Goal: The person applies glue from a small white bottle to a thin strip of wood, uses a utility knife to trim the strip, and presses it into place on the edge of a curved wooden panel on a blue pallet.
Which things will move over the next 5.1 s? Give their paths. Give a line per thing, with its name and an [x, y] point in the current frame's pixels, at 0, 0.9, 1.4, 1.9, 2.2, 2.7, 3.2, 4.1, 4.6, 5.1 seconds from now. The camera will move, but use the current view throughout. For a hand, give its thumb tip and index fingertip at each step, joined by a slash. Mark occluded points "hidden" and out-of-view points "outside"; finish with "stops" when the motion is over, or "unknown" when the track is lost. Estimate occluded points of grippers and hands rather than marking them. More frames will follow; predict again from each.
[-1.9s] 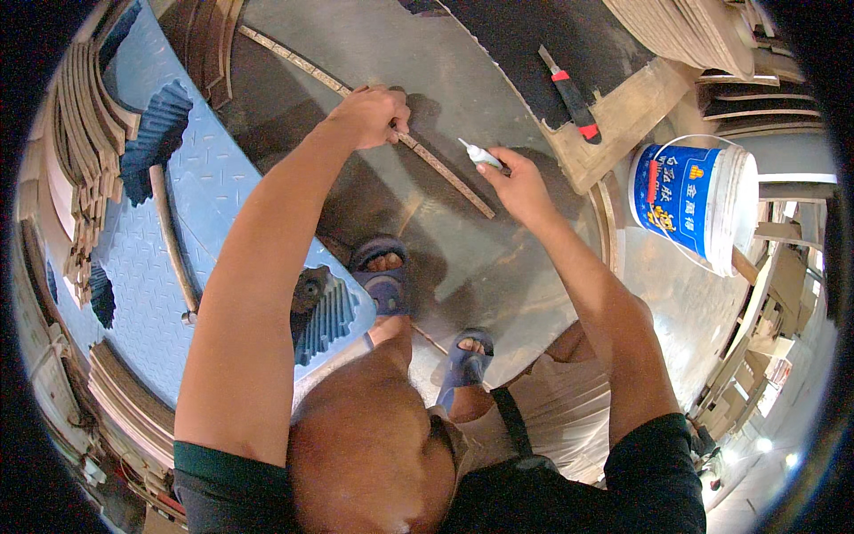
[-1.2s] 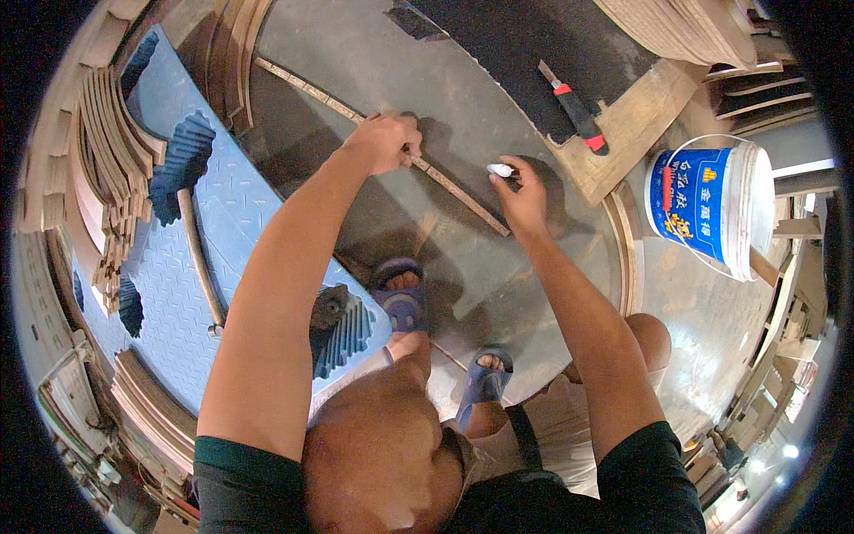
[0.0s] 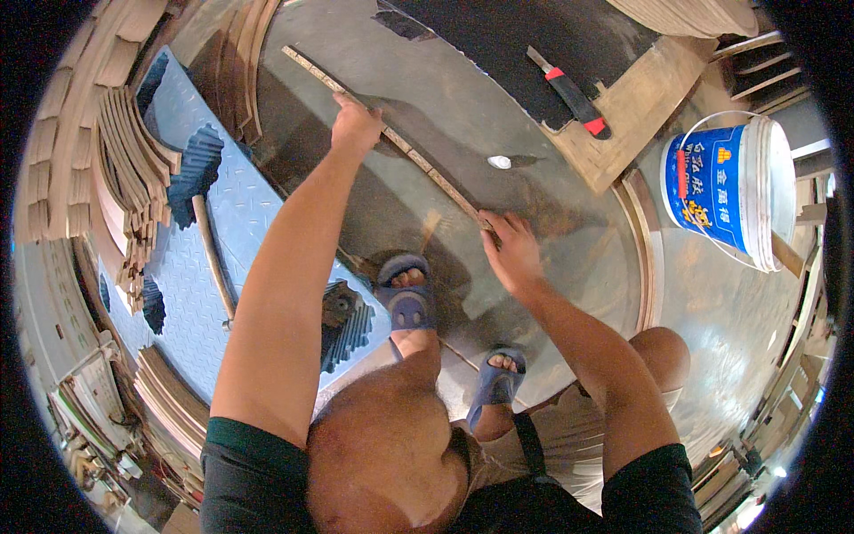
right hand: [485, 234]/[485, 213] [482, 233]/[480, 213] [482, 234]/[480, 213] [481, 231]/[480, 208] [480, 232]/[479, 210] [481, 230]/[480, 209] [480, 233]/[486, 204] [480, 234]/[479, 209] [507, 199]/[525, 170] [498, 187]/[519, 157]

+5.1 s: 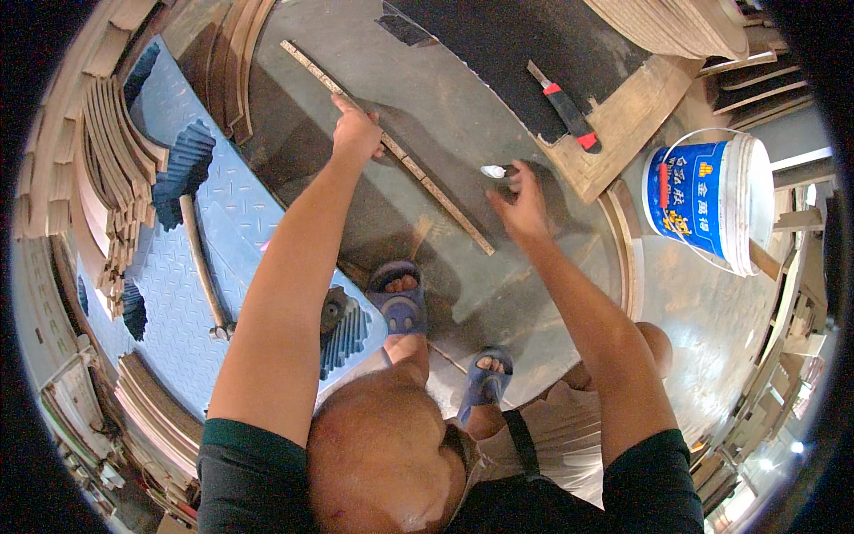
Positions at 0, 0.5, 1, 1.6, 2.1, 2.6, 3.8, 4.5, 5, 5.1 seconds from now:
long thin wooden strip: [391, 144] [391, 141] [374, 127] [373, 129] [351, 93] [362, 112] [375, 131] stops
left hand: [375, 117]/[329, 101] [376, 114]/[332, 98] [359, 97]/[325, 82] [361, 100]/[326, 88] [401, 159]/[360, 99] [381, 177]/[351, 102] [397, 163]/[358, 101] [396, 165]/[359, 105] [400, 176]/[358, 104] [399, 175]/[357, 104]
right hand: [489, 195]/[510, 166] [468, 243]/[473, 219] [424, 217]/[429, 194] [422, 217]/[425, 191] [436, 217]/[438, 193] [430, 219]/[432, 192] [450, 235]/[444, 208] stops

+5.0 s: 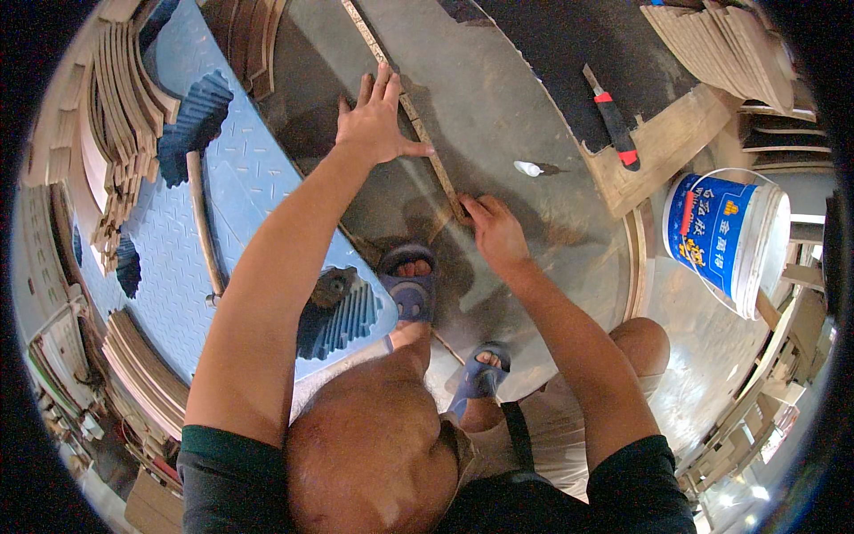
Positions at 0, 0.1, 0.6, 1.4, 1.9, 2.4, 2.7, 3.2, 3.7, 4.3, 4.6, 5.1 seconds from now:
small white glue bottle: [528, 168] [528, 168] [528, 168] [458, 124] [448, 123] [443, 121] [439, 121] [435, 118] [435, 118] [433, 118] [439, 115] [524, 87]
right hand: [475, 219]/[465, 197] [472, 221]/[465, 197] [512, 183]/[539, 157] [467, 134]/[464, 116] [461, 128]/[456, 114] [453, 128]/[454, 116] [448, 126]/[448, 116] [441, 120]/[445, 113] [443, 119]/[447, 112] [441, 119]/[444, 113] [449, 119]/[450, 109] [534, 98]/[523, 91]

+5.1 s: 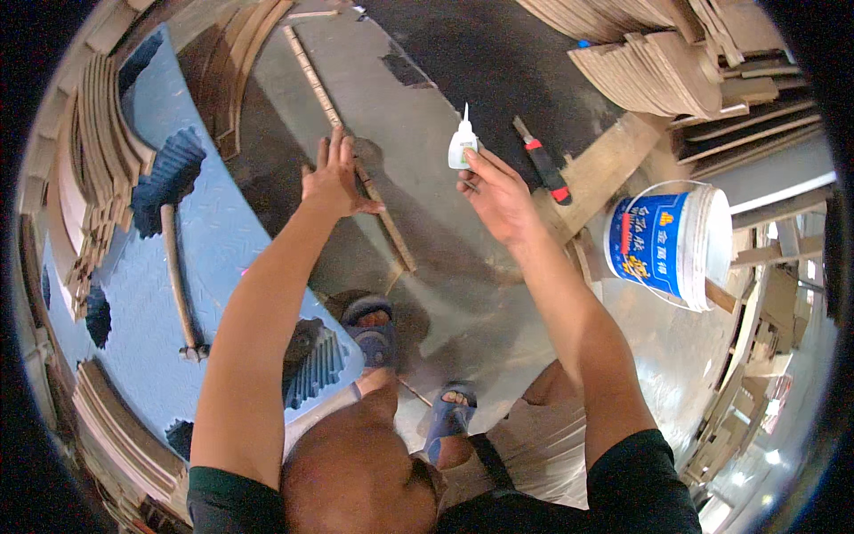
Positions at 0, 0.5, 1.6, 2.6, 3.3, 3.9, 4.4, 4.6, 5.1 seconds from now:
small white glue bottle: [463, 146] [518, 114] [478, 182] [489, 197] [514, 244] [524, 253] [521, 256] [512, 266] [505, 259]
red and black utility knife: [543, 164] [543, 164] [543, 164] [561, 180] [546, 266] [556, 273] [556, 284] [560, 292] [558, 306]
left hand: [376, 213]/[346, 136] [376, 214]/[348, 136] [501, 187]/[506, 186] [502, 209]/[511, 204] [525, 242]/[524, 248] [534, 254]/[532, 259] [536, 259]/[528, 267] [520, 270]/[512, 269] [514, 265]/[511, 263]
right hand: [472, 154]/[462, 149] [532, 128]/[517, 115] [484, 208]/[484, 204] [558, 198]/[569, 171] [542, 269]/[552, 257] [552, 279]/[564, 263] [548, 285]/[559, 270] [551, 293]/[560, 277] [546, 314]/[555, 290]

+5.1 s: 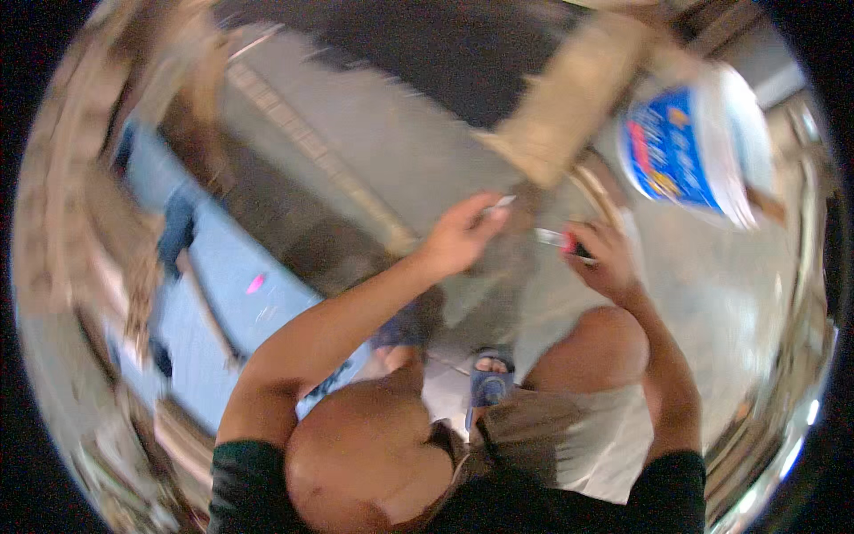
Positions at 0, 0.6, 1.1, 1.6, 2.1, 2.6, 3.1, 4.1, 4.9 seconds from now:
small white glue bottle: [495, 208] [324, 341] [339, 305] [340, 307] hidden hidden hidden [273, 262] [316, 187]
red and black utility knife: [576, 247] [366, 287] [351, 312] [350, 314] [350, 312] [351, 311] [351, 307] [524, 231] [551, 230]
left hand: [505, 213]/[506, 211] [324, 341]/[327, 336] [338, 302]/[346, 313] [340, 301]/[349, 310] [339, 302]/[347, 310] [339, 303]/[349, 310] [337, 303]/[349, 315] [285, 268]/[255, 238] [321, 190]/[311, 181]
right hand: [565, 258]/[567, 229] [393, 289]/[363, 263] [363, 314]/[357, 285] [354, 318]/[358, 295] [353, 315]/[360, 290] [349, 317]/[360, 294] [344, 309]/[359, 290] [513, 236]/[520, 229] [551, 247]/[558, 218]

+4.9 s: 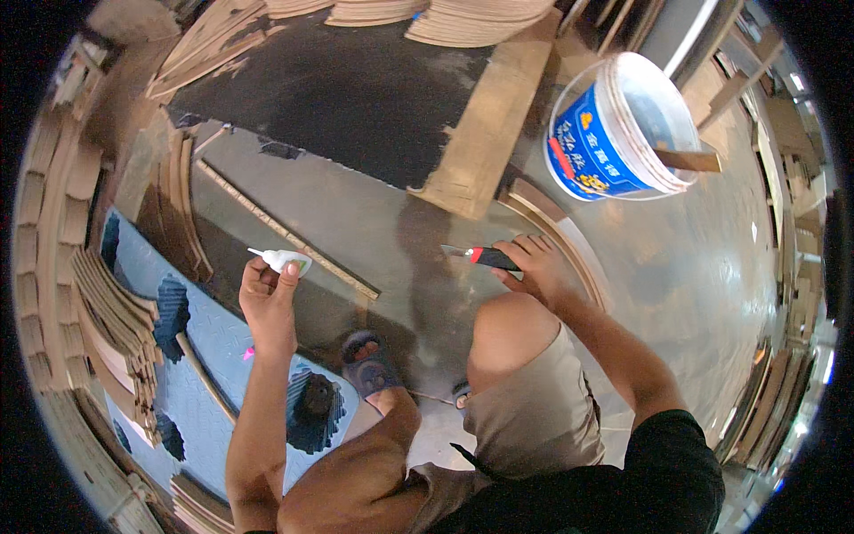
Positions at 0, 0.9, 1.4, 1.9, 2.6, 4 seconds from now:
small white glue bottle: [286, 262] [197, 325] [224, 250] [321, 200] [349, 218] [350, 220]
red and black utility knife: [490, 258] [169, 259] [141, 269] stops
left hand: [289, 263]/[281, 257] [198, 320]/[205, 322] [233, 254]/[241, 257] [308, 229]/[296, 213] [293, 263]/[266, 218] [327, 266]/[286, 218]
right hand: [498, 272]/[497, 246] [175, 281]/[168, 257] [220, 250]/[226, 247] [325, 212]/[325, 200] [349, 226]/[349, 212] [357, 281]/[358, 267]

